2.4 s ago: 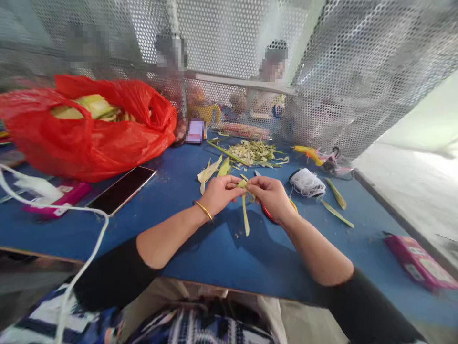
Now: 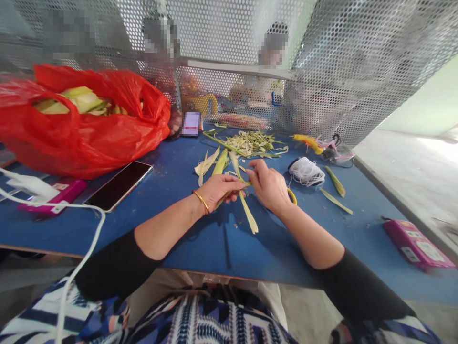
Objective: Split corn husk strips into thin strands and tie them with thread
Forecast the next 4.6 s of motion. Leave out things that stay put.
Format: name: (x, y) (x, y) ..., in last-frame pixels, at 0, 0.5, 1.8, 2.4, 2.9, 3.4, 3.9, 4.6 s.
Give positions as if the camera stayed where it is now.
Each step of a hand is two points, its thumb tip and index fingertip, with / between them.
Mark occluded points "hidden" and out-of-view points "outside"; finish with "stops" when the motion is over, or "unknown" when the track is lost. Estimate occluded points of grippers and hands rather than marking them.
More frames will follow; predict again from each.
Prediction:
knotted corn husk strips: (242, 189) (243, 188) (235, 177) (236, 171) (236, 174) (237, 179) (241, 184) (243, 186)
left hand: (253, 186)/(243, 190) (248, 189)/(242, 191) (244, 177)/(239, 178) (237, 175)/(239, 168) (242, 177)/(236, 175) (246, 178)/(242, 181) (247, 193)/(246, 191) (248, 192)/(243, 199)
right hand: (245, 170)/(247, 171) (250, 169)/(250, 163) (231, 196)/(229, 201) (243, 173)/(243, 177) (242, 181)/(245, 191) (241, 170)/(247, 179) (244, 176)/(247, 182) (241, 177)/(245, 184)

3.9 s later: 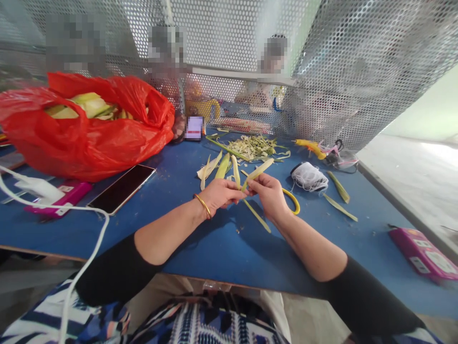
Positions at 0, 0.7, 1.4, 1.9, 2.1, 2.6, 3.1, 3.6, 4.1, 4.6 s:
knotted corn husk strips: (243, 189) (246, 191) (246, 190) (241, 182) (238, 178) (235, 176) (236, 181) (235, 185) stops
left hand: (250, 198)/(248, 197) (251, 197)/(246, 204) (253, 187)/(249, 194) (245, 179)/(248, 183) (242, 179)/(243, 180) (243, 176)/(240, 177) (220, 169)/(222, 177) (151, 181)/(129, 176) (153, 179)/(131, 175) (133, 187)/(121, 186)
right hand: (246, 181)/(250, 187) (244, 182)/(248, 189) (245, 174)/(249, 188) (261, 165)/(262, 176) (235, 188)/(244, 202) (246, 178)/(247, 184) (246, 187)/(245, 196) (243, 191)/(244, 200) stops

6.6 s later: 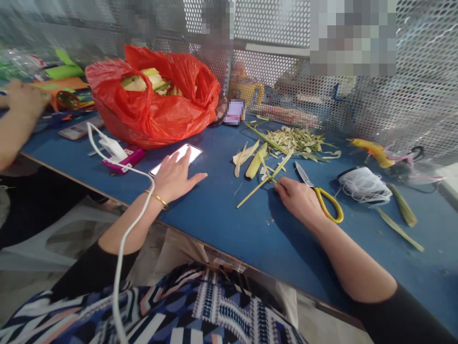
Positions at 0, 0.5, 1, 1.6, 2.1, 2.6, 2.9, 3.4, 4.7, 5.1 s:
left hand: (203, 174)/(190, 149) (192, 185)/(190, 173) (181, 176)/(175, 151) (178, 173)/(171, 150) (158, 176)/(159, 150) (171, 172)/(165, 153) (174, 173)/(167, 154) (153, 169)/(151, 153) (153, 171)/(154, 153) (158, 172)/(159, 155)

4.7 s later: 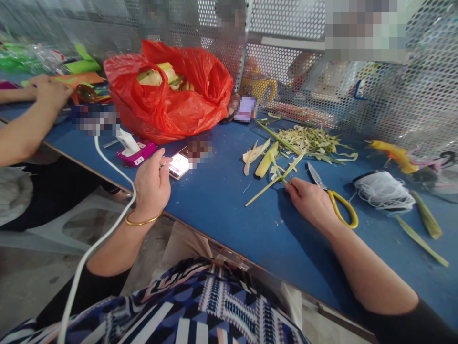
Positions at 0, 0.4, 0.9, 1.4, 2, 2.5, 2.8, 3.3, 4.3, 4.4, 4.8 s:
knotted corn husk strips: (281, 178) (280, 178) (280, 178) (280, 177) (281, 177) (293, 169) (291, 169) (289, 170) (301, 183) (301, 183) (297, 185)
left hand: (165, 164)/(167, 147) (170, 166)/(171, 149) (174, 169)/(175, 150) (163, 178)/(168, 153) (200, 181)/(206, 167) (298, 167)/(292, 178) (296, 171)/(292, 177) (296, 174)/(291, 177) (302, 194)/(297, 195) (301, 193)/(296, 195) (300, 197)/(294, 201)
right hand: (287, 187)/(289, 196) (287, 186)/(289, 196) (287, 186)/(289, 196) (288, 187)/(289, 197) (287, 186)/(289, 196) (294, 181)/(293, 189) (293, 181)/(292, 190) (294, 181)/(296, 191) (300, 172)/(305, 186) (300, 171)/(305, 186) (296, 174)/(297, 183)

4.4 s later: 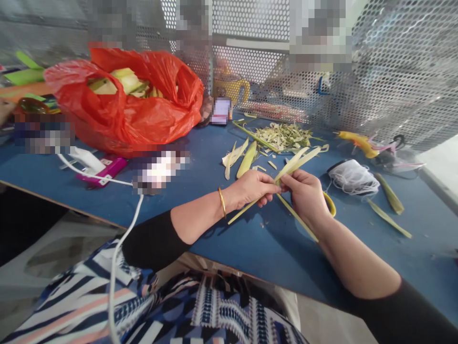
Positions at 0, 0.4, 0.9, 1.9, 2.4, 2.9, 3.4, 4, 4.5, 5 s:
knotted corn husk strips: (279, 182) (276, 184) (276, 188) (272, 175) (274, 175) (272, 183) (272, 192) (270, 173) stops
left hand: (281, 192)/(276, 195) (281, 195)/(275, 201) (282, 203)/(277, 208) (274, 179)/(279, 177) (271, 170)/(272, 173) (282, 176)/(278, 187) (274, 189)/(277, 201) (278, 174)/(274, 182) (292, 173)/(281, 176) (289, 171)/(281, 176)
right hand: (276, 171)/(284, 184) (273, 174)/(276, 182) (272, 176)/(281, 189) (277, 177)/(274, 179) (279, 176)/(274, 179) (284, 178)/(277, 174) (285, 171)/(288, 179) (279, 179)/(274, 188) (283, 178)/(277, 187) (277, 179)/(275, 183)

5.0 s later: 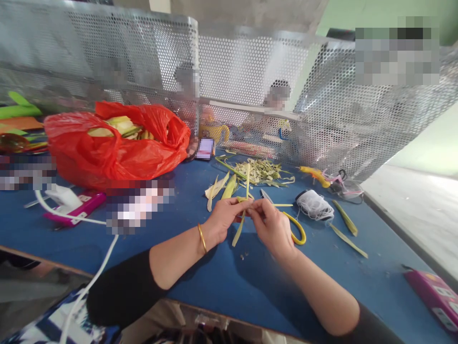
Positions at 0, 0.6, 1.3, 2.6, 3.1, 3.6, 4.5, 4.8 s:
left hand: (259, 202)/(253, 206) (256, 205)/(252, 206) (245, 200)/(244, 198) (257, 213)/(255, 210) (248, 203)/(247, 203) (245, 201)/(244, 201) (250, 207)/(248, 204) (250, 209)/(247, 206)
right hand: (251, 208)/(250, 212) (248, 212)/(242, 215) (252, 207)/(254, 205) (256, 201)/(261, 212) (257, 205)/(251, 211) (259, 194)/(257, 198) (262, 197)/(259, 202) (260, 200)/(258, 207)

